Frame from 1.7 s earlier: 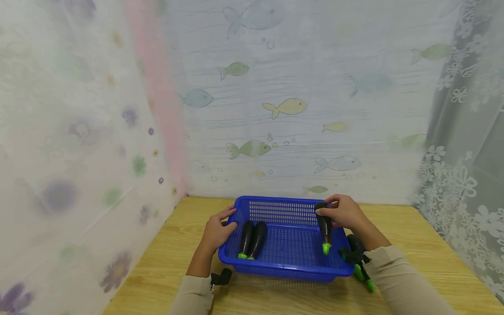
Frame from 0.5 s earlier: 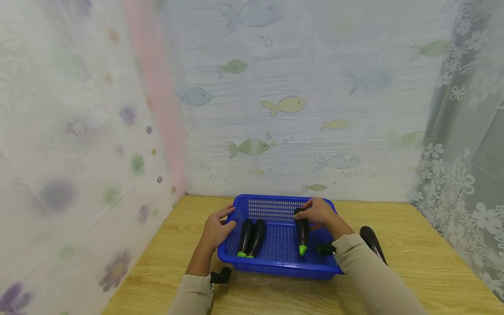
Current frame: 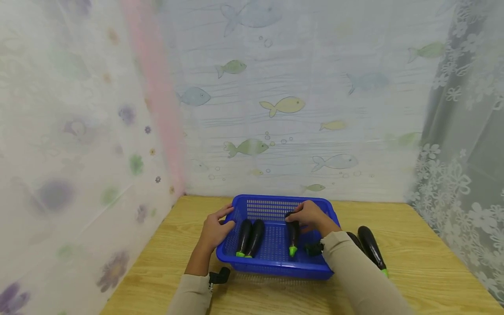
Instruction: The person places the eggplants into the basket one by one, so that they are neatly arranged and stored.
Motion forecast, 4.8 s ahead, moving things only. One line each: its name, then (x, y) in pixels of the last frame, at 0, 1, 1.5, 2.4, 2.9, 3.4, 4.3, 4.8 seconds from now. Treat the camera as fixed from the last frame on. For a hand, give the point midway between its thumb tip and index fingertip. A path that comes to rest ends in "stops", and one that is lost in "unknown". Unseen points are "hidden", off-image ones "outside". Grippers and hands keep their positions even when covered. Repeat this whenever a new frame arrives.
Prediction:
dark purple eggplant with green stem: (293, 234) (276, 238) (270, 239) stops
right hand: (288, 216) (272, 222) (268, 225) (268, 224) (270, 220) (271, 209) (282, 204) (300, 205)

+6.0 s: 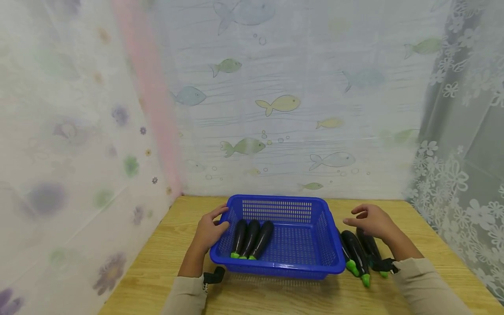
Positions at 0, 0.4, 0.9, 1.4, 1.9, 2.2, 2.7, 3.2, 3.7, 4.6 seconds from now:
dark purple eggplant with green stem: (371, 249) (371, 249) (376, 246) (380, 247) (380, 247) (380, 247) (379, 243) (376, 233) (368, 221) (348, 218)
right hand: (345, 217) (354, 223) (365, 228) (370, 230) (374, 233) (374, 232) (374, 228) (373, 219) (366, 207) (345, 202)

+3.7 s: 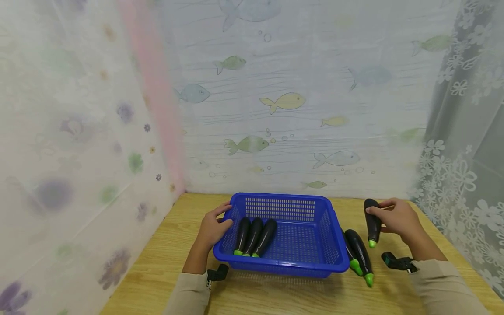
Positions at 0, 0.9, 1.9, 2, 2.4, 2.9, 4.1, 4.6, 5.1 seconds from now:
dark purple eggplant with green stem: (373, 220) (353, 217) (328, 221) (327, 221) (321, 222) (309, 225) (292, 238) (285, 240) (281, 241)
right hand: (371, 207) (350, 201) (325, 205) (323, 205) (316, 205) (306, 209) (289, 226) (284, 227) (280, 227)

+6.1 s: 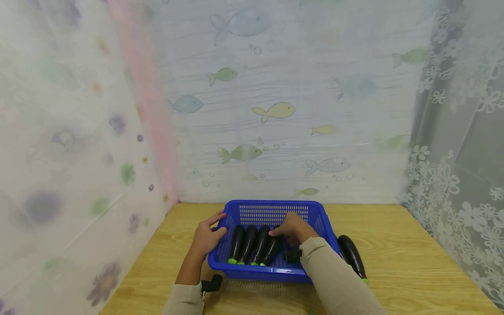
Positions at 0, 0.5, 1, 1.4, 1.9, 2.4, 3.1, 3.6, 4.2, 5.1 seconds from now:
right hand: (274, 231) (275, 227) (276, 215) (289, 210) (307, 207) (322, 211) (340, 224) (345, 234) (345, 239) (349, 232)

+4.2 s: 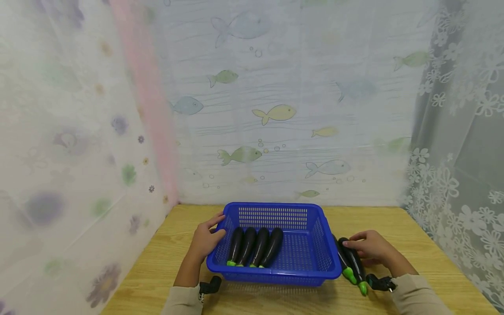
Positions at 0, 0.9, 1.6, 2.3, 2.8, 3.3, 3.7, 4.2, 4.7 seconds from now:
dark purple eggplant with green stem: (354, 262) (358, 257) (354, 243) (346, 235) (333, 230) (320, 229) (309, 229) (299, 232) (294, 237)
right hand: (345, 241) (349, 235) (348, 222) (339, 214) (326, 212) (312, 210) (302, 210) (293, 214) (288, 220)

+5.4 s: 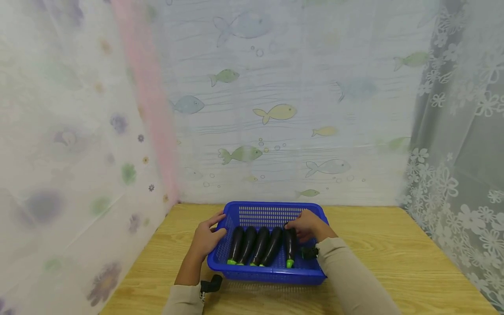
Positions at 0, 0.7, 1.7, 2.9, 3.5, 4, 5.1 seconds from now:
right hand: (287, 228) (288, 231) (288, 233) (286, 223) (291, 206) (309, 202) (332, 228)

